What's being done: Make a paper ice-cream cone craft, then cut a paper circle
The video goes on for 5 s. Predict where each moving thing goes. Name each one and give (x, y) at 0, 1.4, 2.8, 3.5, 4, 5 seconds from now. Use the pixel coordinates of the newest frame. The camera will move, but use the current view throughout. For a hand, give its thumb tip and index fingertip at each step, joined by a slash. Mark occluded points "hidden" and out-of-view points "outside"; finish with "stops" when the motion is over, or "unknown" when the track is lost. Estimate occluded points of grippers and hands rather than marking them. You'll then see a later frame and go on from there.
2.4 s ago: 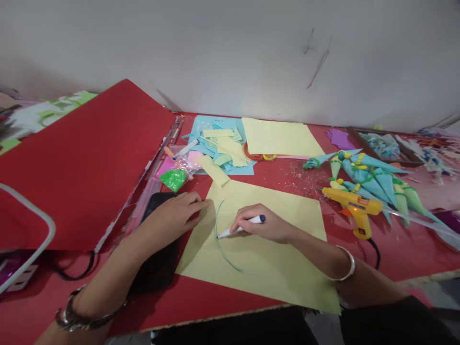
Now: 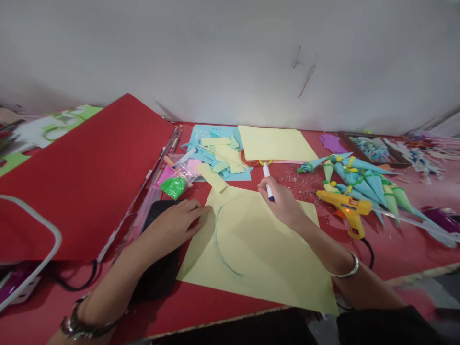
white marker with blue end: (268, 182) (277, 181) (236, 233) (238, 219) (252, 201) (249, 196)
left hand: (202, 221)/(211, 213) (206, 206)/(203, 171) (202, 226)/(192, 234) (203, 225)/(194, 234) (203, 224)/(194, 233) (200, 220)/(193, 231)
right hand: (259, 191)/(259, 191) (290, 197)/(272, 200) (231, 244)/(229, 239) (231, 224)/(232, 223) (243, 203)/(246, 204) (242, 198)/(244, 199)

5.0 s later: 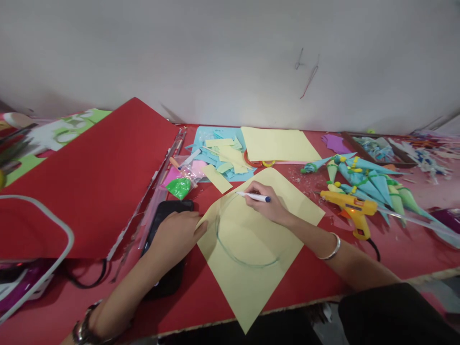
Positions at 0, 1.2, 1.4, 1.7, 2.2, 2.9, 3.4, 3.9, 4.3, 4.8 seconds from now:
white marker with blue end: (254, 196) (294, 198) (300, 193) (285, 192) (277, 188) (276, 212) (257, 228) (244, 223) (250, 201) (278, 195)
yellow paper sheet with drawn circle: (257, 238) (226, 196) (238, 197) (269, 236) (274, 237) (273, 236) (272, 237) (271, 236) (271, 237) (267, 236)
left hand: (205, 220)/(198, 230) (170, 225)/(170, 238) (185, 249)/(182, 261) (190, 257)/(200, 256) (194, 271)/(228, 255) (179, 258)/(224, 239) (178, 267)/(223, 243) (181, 264)/(224, 240) (180, 265)/(224, 240) (188, 277)/(222, 250)
right hand: (246, 198)/(248, 199) (278, 198)/(286, 196) (285, 192)/(294, 191) (285, 202)/(282, 196) (282, 198)/(276, 198) (263, 213)/(259, 215) (244, 237)/(247, 238) (235, 232)/(237, 233) (240, 204)/(242, 208) (271, 193)/(266, 192)

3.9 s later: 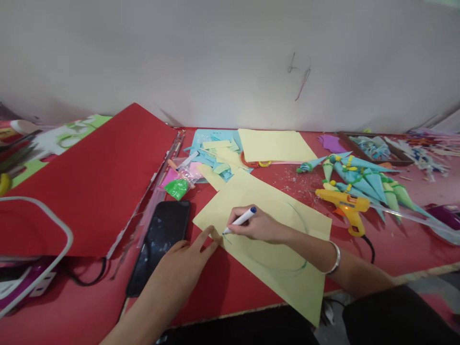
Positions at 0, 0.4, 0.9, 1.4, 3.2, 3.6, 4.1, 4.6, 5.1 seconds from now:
white marker with blue end: (239, 221) (245, 200) (272, 194) (300, 207) (261, 188) (253, 188) (247, 195) (238, 223) (238, 229)
yellow paper sheet with drawn circle: (267, 235) (267, 235) (262, 234) (263, 240) (243, 227) stops
left hand: (178, 262)/(221, 240) (176, 263)/(220, 239) (184, 275)/(219, 250) (199, 296)/(222, 294) (205, 258)/(218, 246) (201, 259)/(210, 244) (198, 260)/(208, 250) stops
right hand: (230, 230)/(232, 231) (236, 204)/(238, 208) (265, 192)/(260, 191) (291, 205)/(285, 200) (253, 183)/(244, 188) (249, 184)/(248, 188) (242, 192)/(243, 196) (234, 224)/(232, 227) (233, 225)/(232, 234)

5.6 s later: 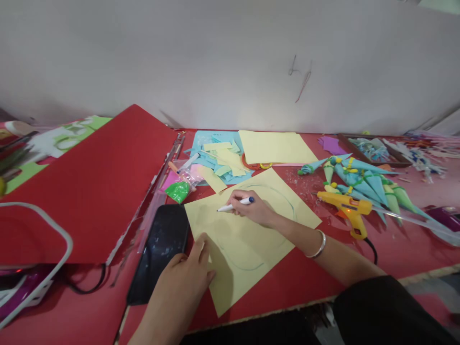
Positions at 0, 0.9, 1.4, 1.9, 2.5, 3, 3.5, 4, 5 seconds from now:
white marker with blue end: (236, 205) (268, 187) (247, 196) (237, 223) (243, 230) (248, 240) (246, 238) (249, 239) (247, 174)
left hand: (200, 266)/(211, 257) (200, 263)/(213, 254) (201, 264)/(211, 258) (201, 265)/(209, 271) (200, 266)/(208, 272) (201, 265)/(209, 262) (202, 266)/(210, 263) (202, 265)/(211, 253) (197, 259)/(207, 246)
right hand: (231, 203)/(232, 210) (263, 183)/(262, 189) (242, 192)/(243, 198) (231, 226)/(232, 230) (238, 228)/(235, 236) (240, 239)/(241, 251) (236, 238)/(238, 250) (237, 240)/(241, 253) (236, 170)/(239, 181)

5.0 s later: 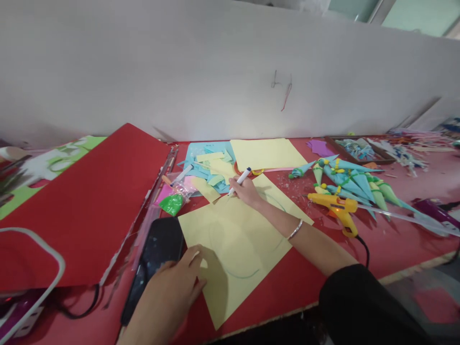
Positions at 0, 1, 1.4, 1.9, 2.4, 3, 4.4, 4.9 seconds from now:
white marker with blue end: (239, 182) (252, 179) (260, 178) (266, 181) (275, 185) (278, 186) (287, 274) (290, 272)
left hand: (194, 272)/(204, 258) (208, 240)/(222, 228) (206, 240)/(219, 225) (208, 238)/(218, 226) (215, 227)/(216, 224) (228, 242)/(229, 221) (247, 267)/(245, 228) (247, 270)/(246, 230)
right hand: (229, 179)/(233, 190) (242, 180)/(249, 188) (251, 178)/(256, 187) (259, 180)/(261, 189) (270, 185)/(269, 192) (272, 188)/(274, 197) (265, 264)/(277, 277) (269, 261)/(283, 274)

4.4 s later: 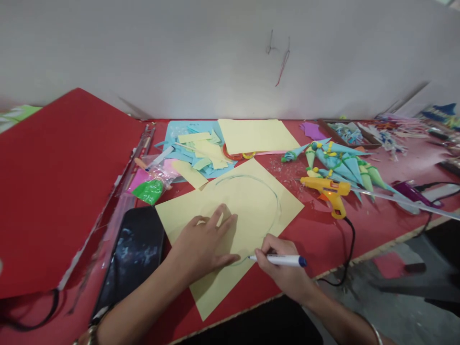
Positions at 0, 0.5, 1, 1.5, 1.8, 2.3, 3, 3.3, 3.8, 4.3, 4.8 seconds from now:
white marker with blue end: (278, 260) (281, 258) (299, 234) (300, 207) (293, 193) (293, 198) (299, 216) (284, 235) (275, 245) (294, 220) (294, 192)
right hand: (255, 252)/(268, 264) (259, 248)/(273, 260) (278, 224)/(290, 236) (284, 204)/(293, 213) (281, 190)/(290, 197) (280, 192)/(289, 199) (276, 211)/(286, 223) (262, 232)/(275, 243) (255, 241)/(270, 251) (276, 217)/(288, 227) (280, 191)/(290, 199)

